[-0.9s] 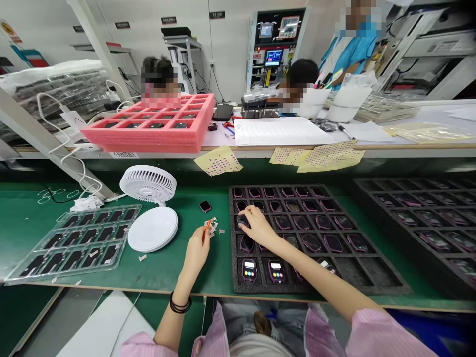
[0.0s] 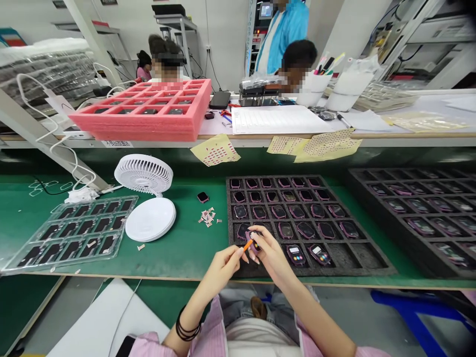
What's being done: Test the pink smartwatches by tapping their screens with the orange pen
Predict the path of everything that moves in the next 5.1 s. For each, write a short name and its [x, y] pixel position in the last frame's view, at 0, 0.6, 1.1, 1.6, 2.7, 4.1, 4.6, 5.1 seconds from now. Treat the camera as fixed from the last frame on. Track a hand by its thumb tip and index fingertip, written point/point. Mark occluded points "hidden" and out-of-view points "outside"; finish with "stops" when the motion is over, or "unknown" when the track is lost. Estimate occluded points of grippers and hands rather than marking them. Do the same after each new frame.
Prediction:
orange pen: [246, 247] [251, 244] [246, 235] [217, 219] [253, 224] [262, 240] [210, 224] [245, 228]
pink smartwatch: [254, 244] [260, 238] [256, 241] [253, 254] [248, 255] stops
pink smartwatch: [273, 253] [273, 253] [273, 253] [273, 253] [270, 240] [272, 243] [275, 256] [274, 257]
left hand: [242, 248]/[244, 263] [250, 244]/[251, 261] [249, 238]/[246, 255] [217, 226]/[215, 232] [251, 226]/[255, 232] [271, 240]/[264, 253] [215, 225]/[211, 234] [245, 231]/[244, 231]
right hand: [252, 233]/[249, 231] [256, 225]/[256, 229] [253, 229]/[253, 236] [252, 249]/[249, 247] [271, 243]/[270, 239] [272, 232]/[270, 236] [275, 250]/[272, 247] [287, 245]/[288, 248]

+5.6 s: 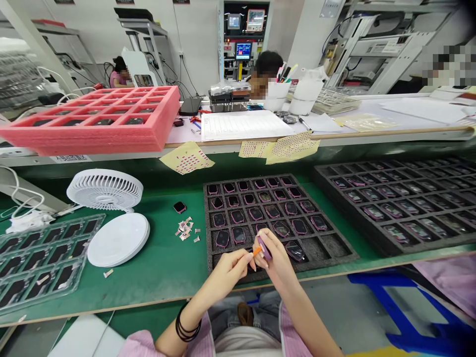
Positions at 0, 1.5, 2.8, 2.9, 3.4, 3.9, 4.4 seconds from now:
orange pen: [255, 253] [198, 228] [258, 245] [258, 245] [250, 246] [235, 258] [263, 317]
pink smartwatch: [263, 248] [275, 253] stops
pink smartwatch: [296, 252] [294, 253] [266, 238] [266, 238] [264, 243] [285, 246] [317, 254]
left hand: [252, 254]/[253, 271] [197, 241]/[194, 237] [258, 242]/[259, 259] [260, 242]/[260, 259] [261, 240]/[257, 252] [248, 262]/[246, 273] [278, 320]/[273, 332]
right hand: [259, 233]/[260, 240] [290, 247]/[297, 244] [262, 223]/[263, 232] [261, 224]/[263, 232] [260, 226]/[260, 232] [286, 232]/[289, 244] [321, 244]/[320, 247]

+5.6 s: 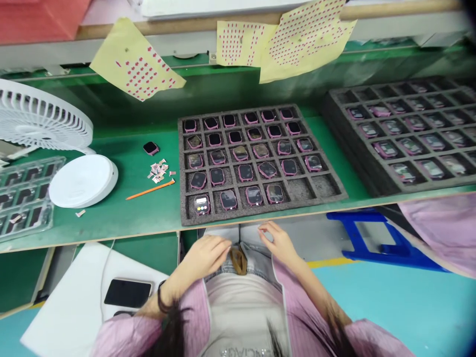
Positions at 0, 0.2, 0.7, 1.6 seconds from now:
left hand: [221, 246]/[226, 244] [230, 242]/[232, 244] [226, 240]/[228, 240] [233, 230]/[235, 235]
right hand: [261, 231]/[258, 235] [261, 229]/[258, 230] [267, 241]/[263, 241] [295, 255]/[290, 251]

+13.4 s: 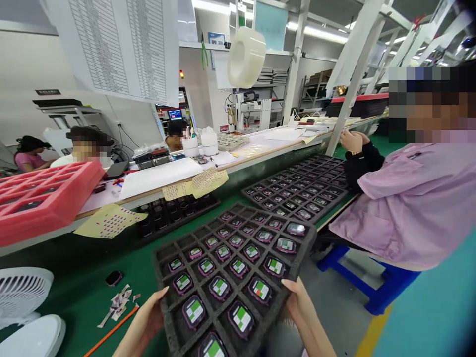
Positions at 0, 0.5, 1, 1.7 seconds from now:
black foam tray of green-screen watches: [232, 273] [218, 263] stops
left hand: [174, 288]/[180, 287] [152, 300]/[151, 292] [147, 340]/[149, 332] [147, 341]/[151, 333]
right hand: [282, 280]/[280, 260] [278, 293]/[280, 299] [252, 313]/[269, 319] [224, 269]/[221, 272]

